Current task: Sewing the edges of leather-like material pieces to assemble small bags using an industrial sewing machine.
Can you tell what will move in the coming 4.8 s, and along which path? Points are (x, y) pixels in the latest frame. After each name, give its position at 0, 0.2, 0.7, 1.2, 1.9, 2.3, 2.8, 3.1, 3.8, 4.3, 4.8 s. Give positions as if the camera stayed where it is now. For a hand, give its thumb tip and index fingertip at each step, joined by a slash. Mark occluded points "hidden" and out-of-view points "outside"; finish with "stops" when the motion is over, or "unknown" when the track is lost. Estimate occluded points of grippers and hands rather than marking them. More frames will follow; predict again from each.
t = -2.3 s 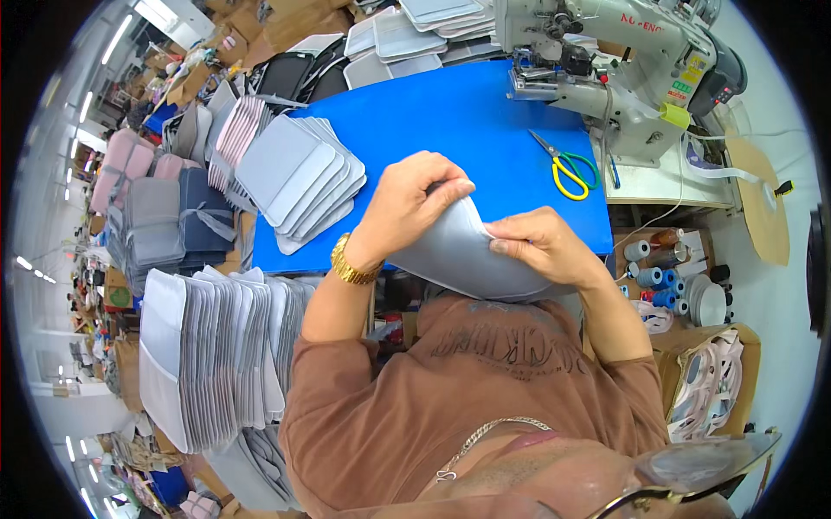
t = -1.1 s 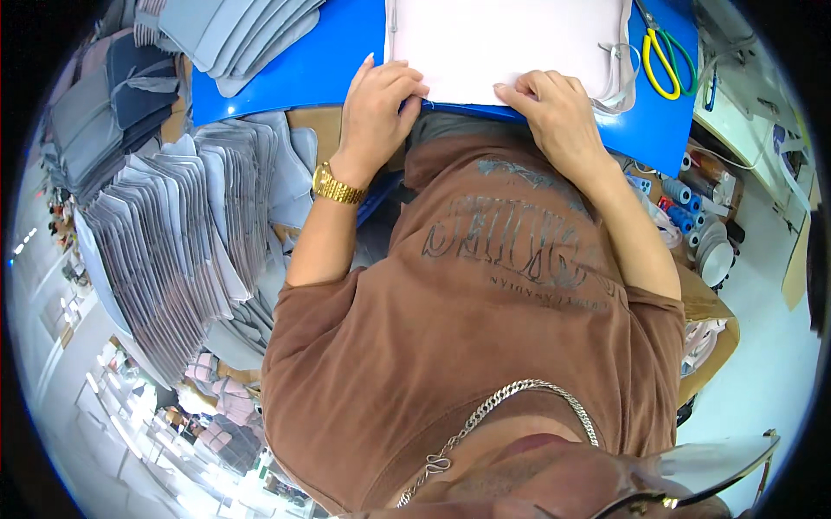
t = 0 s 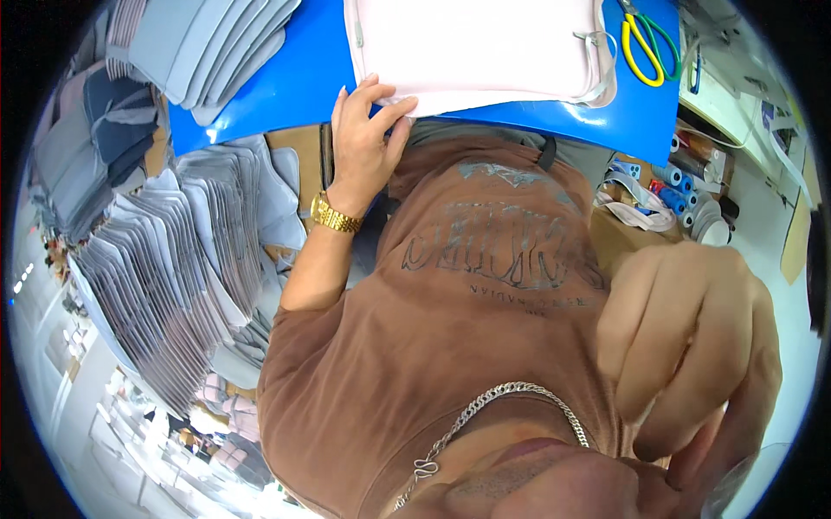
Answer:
pink and grey leather-like bag: (478, 45) (479, 38) (474, 37) (480, 48) (474, 23) outside outside outside outside outside outside
left hand: (405, 120)/(412, 104) (407, 119)/(412, 100) (404, 122)/(413, 109) (410, 134)/(417, 123) (444, 104)/(437, 88) (517, 1)/(515, 4) outside unknown
right hand: (643, 477)/(668, 474) (648, 492)/(678, 492) (634, 495)/(644, 508) (560, 197)/(558, 172) (482, 103)/(471, 92) (535, 54)/(535, 31) outside outside outside outside unknown

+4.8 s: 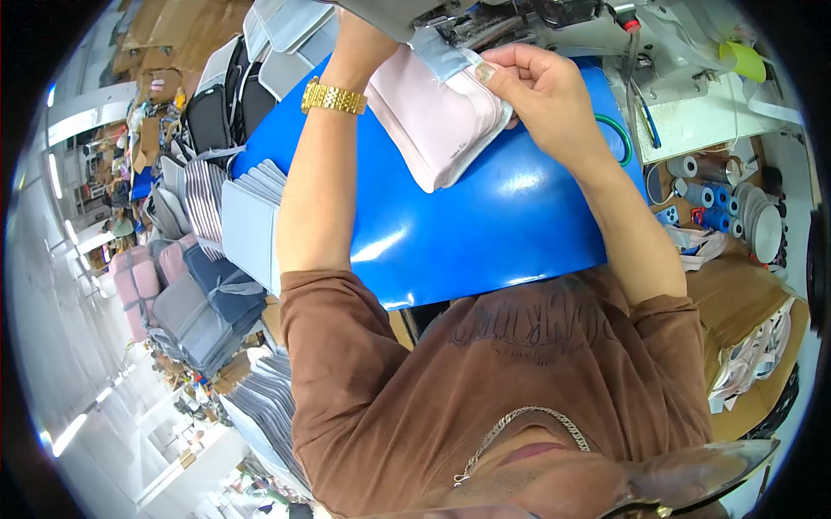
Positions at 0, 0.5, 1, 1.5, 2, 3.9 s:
pink and grey leather-like bag: (431, 104) (422, 85) (402, 60) (394, 116) (454, 156) (442, 168)
left hand: (413, 3)/outside (438, 53)/(443, 84) (452, 70)/(441, 68) (437, 51)/(438, 55) (412, 37)/(419, 42) (427, 73)/(415, 75)
right hand: (480, 71)/(473, 73) (481, 86)/(489, 101) (459, 99)/(471, 101) (452, 96)/(468, 106) (469, 76)/(489, 94) unknown

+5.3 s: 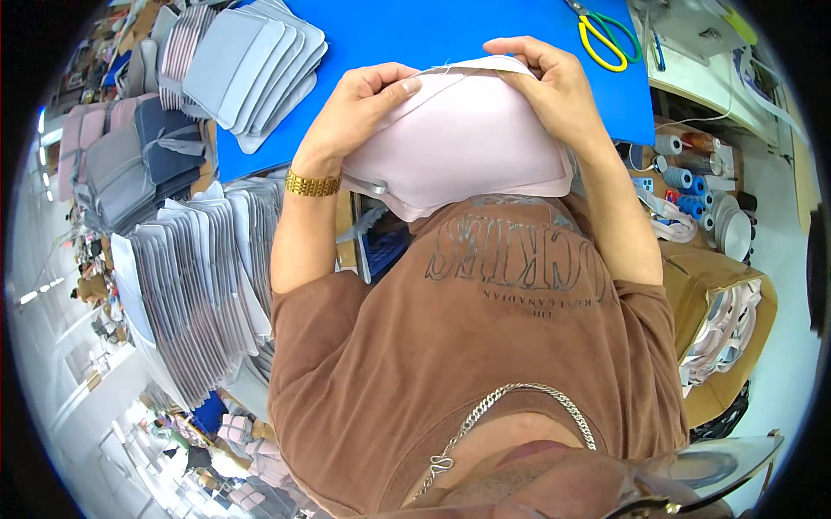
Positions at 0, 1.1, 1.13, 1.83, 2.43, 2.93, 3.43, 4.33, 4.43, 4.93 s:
pink and grey leather-like bag: (461, 140) (481, 28) stops
yellow and green scissors: (599, 31) (599, 31) (599, 31) (593, 9) (633, 4) outside outside outside outside outside
left hand: (418, 84)/(425, 89) (439, 111)/(440, 121) (445, 116)/(444, 124) (475, 15)/outside stops
right hand: (499, 75)/(487, 52) (599, 28)/(601, 9) (601, 28)/(604, 9) (606, 37)/(611, 8) outside outside outside outside outside outside

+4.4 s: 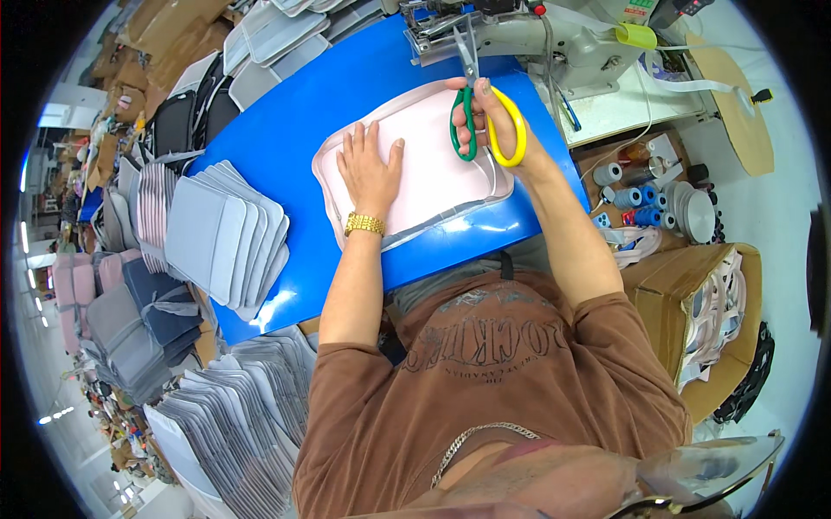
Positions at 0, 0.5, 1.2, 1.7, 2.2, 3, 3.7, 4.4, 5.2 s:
yellow and green scissors: (480, 103) (479, 109) (515, 130) (526, 124) stops
steel flask: (638, 174) (638, 174) (638, 174) (638, 174) (637, 176) (653, 189) (498, 251) (507, 238) (521, 239)
round steel flask lid: (656, 167) (656, 167) (656, 167) (656, 167) (648, 171) (678, 195) (485, 218) (502, 225) (519, 253)
right hand: (481, 81)/(447, 90) (480, 80)/(444, 94) (491, 122)/(494, 123) (602, 155)/(608, 143) (630, 168)/(649, 180) (660, 192)/(681, 194) (491, 305)/(500, 199) (491, 277)/(481, 204) (504, 265)/(509, 198)

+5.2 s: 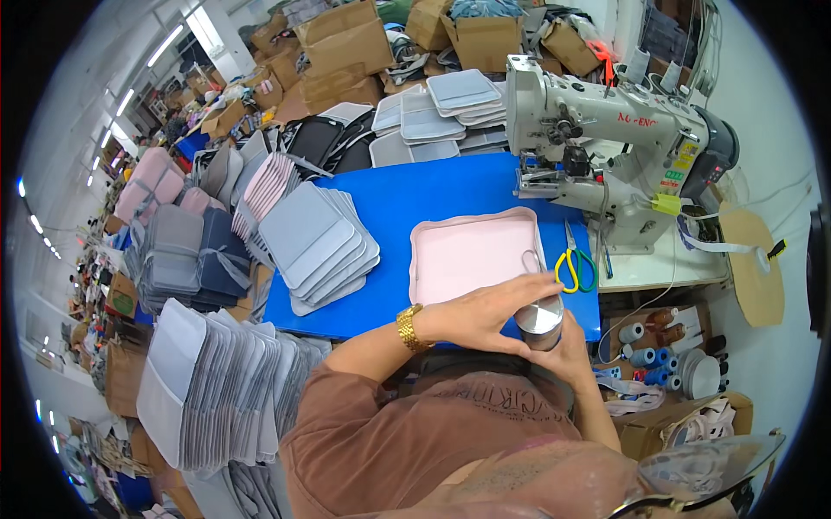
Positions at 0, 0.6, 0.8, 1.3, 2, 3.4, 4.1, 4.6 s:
steel flask: (541, 336) (538, 336) (536, 340) (536, 341) (537, 323) (564, 285) (604, 273) (610, 272)
round steel flask lid: (539, 313) (531, 310) (528, 316) (530, 312) (520, 291) (447, 225) stops
left hand: (528, 356)/(563, 286) (520, 342)/(546, 273) (521, 352)/(545, 281) (523, 350)/(549, 277) (530, 324)/(539, 252) (463, 231)/(436, 212) stops
right hand: (523, 352)/(543, 306) (517, 351)/(537, 305) (516, 355)/(537, 307) (516, 355)/(535, 307) (512, 340)/(534, 289) (533, 223)/(553, 176) (551, 184)/(602, 121) unknown

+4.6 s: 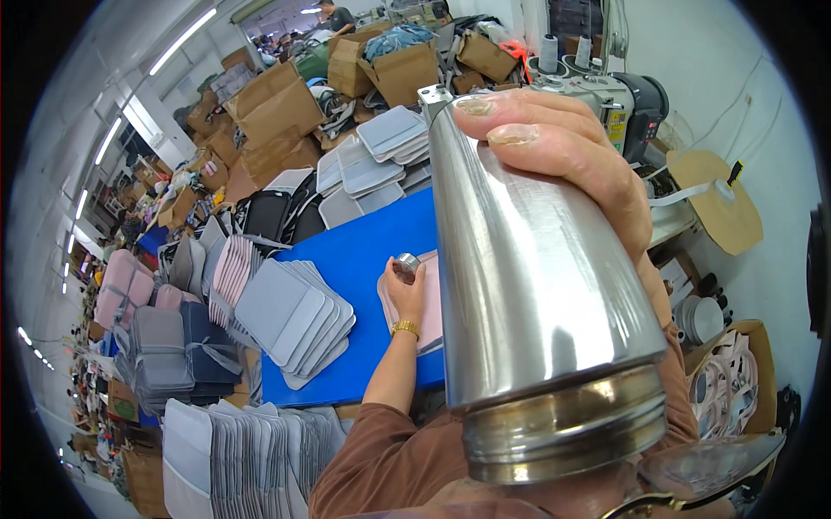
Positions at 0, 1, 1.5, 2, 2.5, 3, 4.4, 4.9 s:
steel flask: (540, 289) (552, 285) (559, 283) (558, 282) (559, 285) (570, 291) (521, 362) (537, 366)
round steel flask lid: (405, 266) (403, 267) (404, 266) (404, 267) (405, 268) (405, 266) (487, 350) (507, 354)
left hand: (424, 266)/(393, 257) (422, 268)/(388, 258) (422, 267)/(389, 258) (421, 267)/(389, 258) (422, 268)/(390, 258) (423, 267)/(391, 257) (500, 376)/(491, 329) (523, 368)/(503, 351)

